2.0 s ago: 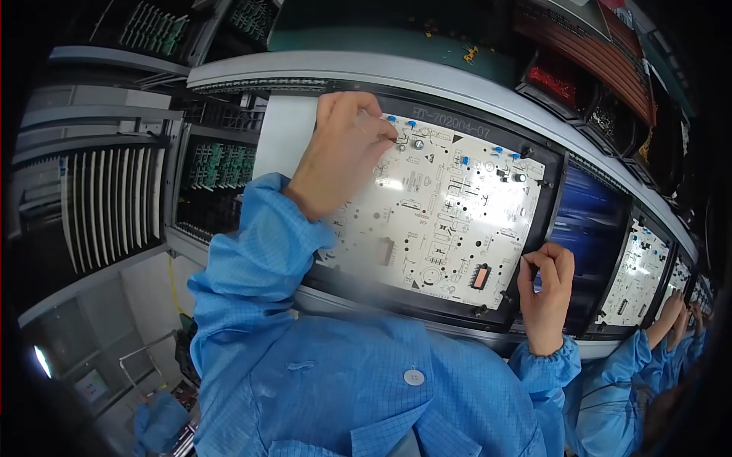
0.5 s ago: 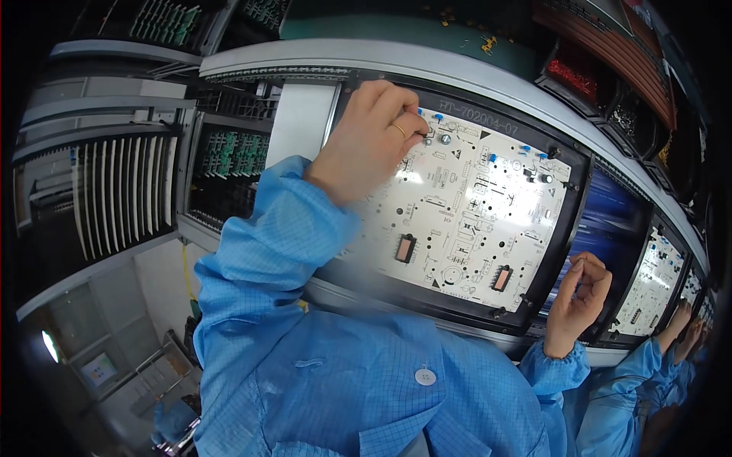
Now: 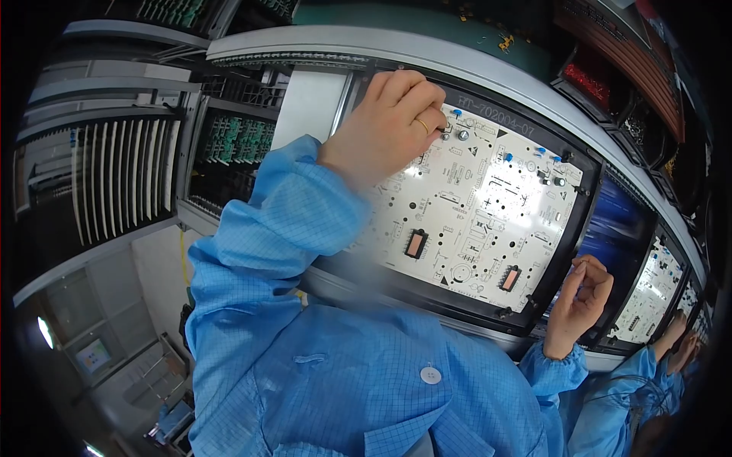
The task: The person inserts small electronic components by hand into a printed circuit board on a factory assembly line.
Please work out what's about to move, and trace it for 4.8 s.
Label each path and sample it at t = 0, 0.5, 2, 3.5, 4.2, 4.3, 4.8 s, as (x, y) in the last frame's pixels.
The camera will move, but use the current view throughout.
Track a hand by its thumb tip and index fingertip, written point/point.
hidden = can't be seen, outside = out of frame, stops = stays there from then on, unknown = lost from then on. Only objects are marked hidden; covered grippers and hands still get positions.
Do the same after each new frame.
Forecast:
left hand: (428, 133)/(438, 121) (436, 137)/(442, 124) (439, 142)/(446, 129) (370, 121)/(371, 89) (330, 131)/(334, 100) (321, 128)/(323, 99) (414, 205)/(455, 195)
right hand: (578, 267)/(579, 272) (576, 268)/(581, 265) (569, 266)/(574, 254) (510, 192)/(505, 179) (611, 91)/(604, 84) (611, 91)/(605, 83) (583, 165)/(579, 143)

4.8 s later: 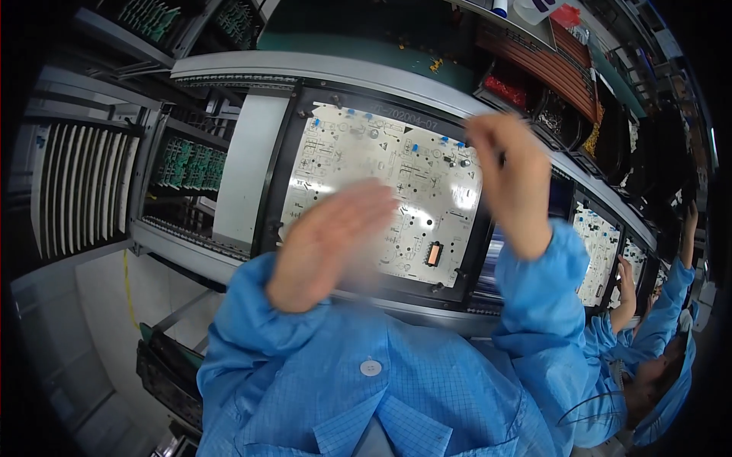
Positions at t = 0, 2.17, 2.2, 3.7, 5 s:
left hand: (341, 190)/(375, 182) (439, 246)/(444, 250) (441, 246)/(445, 251) (397, 206)/(433, 209) (396, 273)/(395, 283)
right hand: (483, 144)/(476, 127) (450, 238)/(444, 237) (450, 240)/(445, 239) (480, 233)/(483, 228) (423, 271)/(424, 262)

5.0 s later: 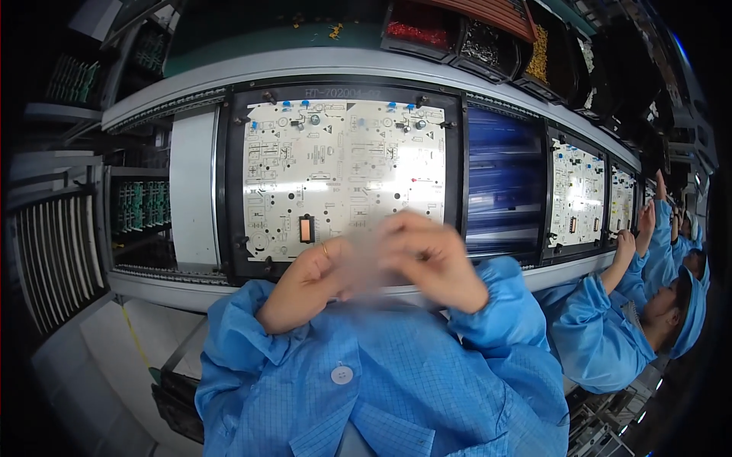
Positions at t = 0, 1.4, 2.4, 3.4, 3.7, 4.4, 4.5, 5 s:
small red component: hidden hidden hidden hidden (361, 221) (357, 223) (356, 224) (355, 181)
left hand: (359, 262)/(361, 272) (382, 240)/(387, 244) (361, 226)/(380, 223) (333, 209)/(370, 202) (358, 229)/(367, 231) (352, 232)/(359, 231) (352, 233)/(358, 232) (322, 227)/(339, 227)
right hand: (388, 252)/(385, 241) (392, 229)/(382, 231) (450, 187)/(450, 184) (369, 234)/(358, 223) (368, 226)/(365, 223) (363, 222)/(358, 220) (362, 226)/(358, 222) (369, 180)/(365, 177)

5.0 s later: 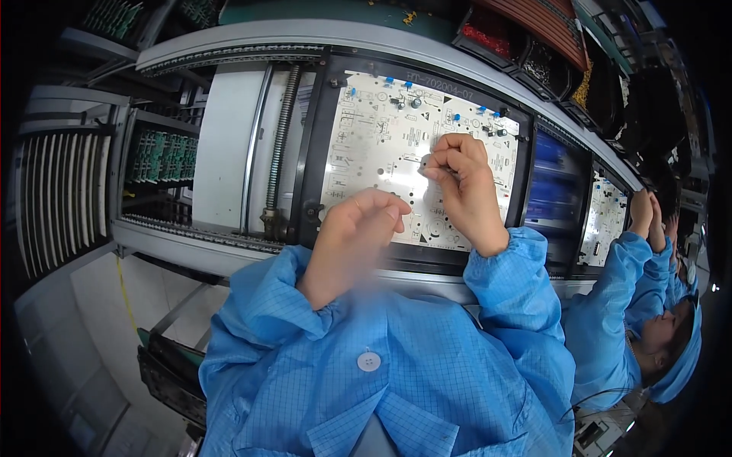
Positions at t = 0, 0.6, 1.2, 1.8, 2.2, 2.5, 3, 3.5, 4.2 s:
left hand: (394, 209)/(408, 212) (369, 204)/(391, 193) (484, 34)/(481, 28) (433, 38)/(441, 29) (329, 139)/(362, 132) (428, 193)/(471, 205) (410, 201)/(434, 199) (383, 189)/(412, 190) (364, 166)/(384, 168)
right hand: (434, 171)/(433, 167) (439, 177)/(434, 170) (572, 123)/(570, 110) (566, 73)/(568, 70) (593, 84)/(592, 75) (460, 241)/(444, 219) (511, 160)/(506, 147) (498, 151)/(491, 141) (501, 144)/(504, 130)

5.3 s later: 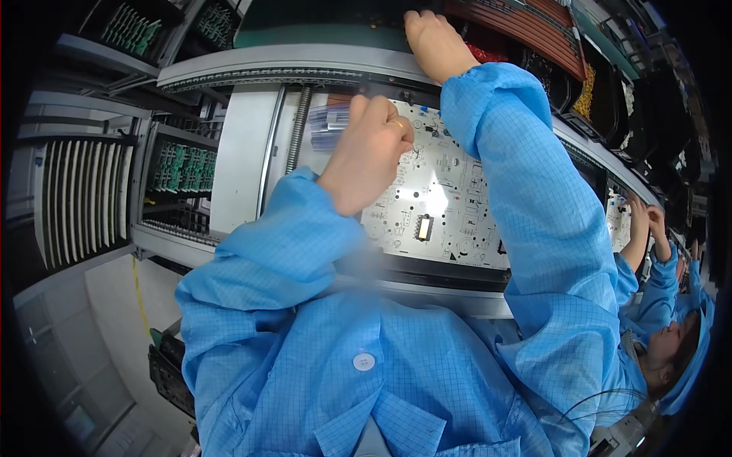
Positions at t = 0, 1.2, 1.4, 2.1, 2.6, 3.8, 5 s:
left hand: (402, 146)/(405, 139) (409, 141)/(422, 136) (410, 147)/(422, 136) (390, 149)/(395, 130) (391, 173)/(395, 166) (410, 168)/(409, 162) (416, 171)/(417, 158)
right hand: (424, 35)/(415, 22) (565, 225)/(562, 210) (542, 215)/(542, 205) (508, 187)/(511, 190) (511, 186)/(514, 192) (542, 214)/(553, 200) (535, 228)/(536, 218)

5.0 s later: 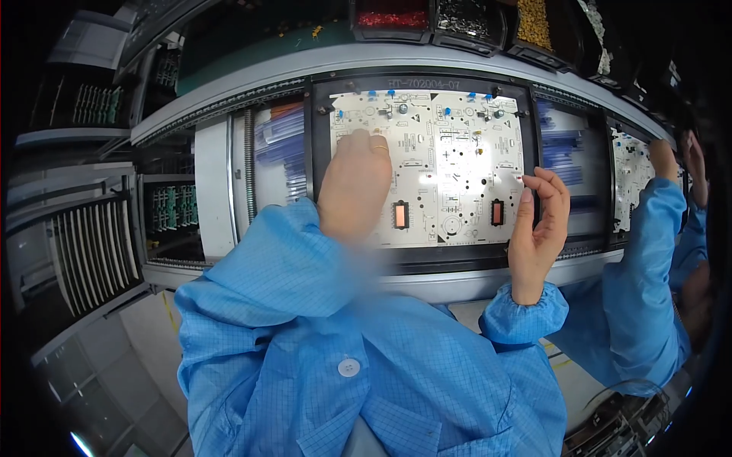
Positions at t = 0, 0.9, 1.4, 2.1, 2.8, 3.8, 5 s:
black board carrier tray with cutouts: hidden (227, 449) (244, 421) (236, 432) (265, 245) (252, 233) (252, 233)
white circuit board with blue capacitors: hidden (51, 272) (51, 272) (51, 272) (51, 272) (48, 273) (346, 166)
left hand: (374, 158)/(375, 145) (273, 237)/(248, 226) (288, 430)/(285, 429) (388, 449)/(379, 450) (317, 405)/(326, 405) (66, 307)/(57, 309) (192, 318)/(173, 299)
right hand: (528, 193)/(526, 181) (397, 289)/(397, 245) (263, 349)/(258, 342) (247, 402)/(234, 393) (428, 165)/(414, 165) (483, 135)/(485, 103) (434, 160)/(433, 124)

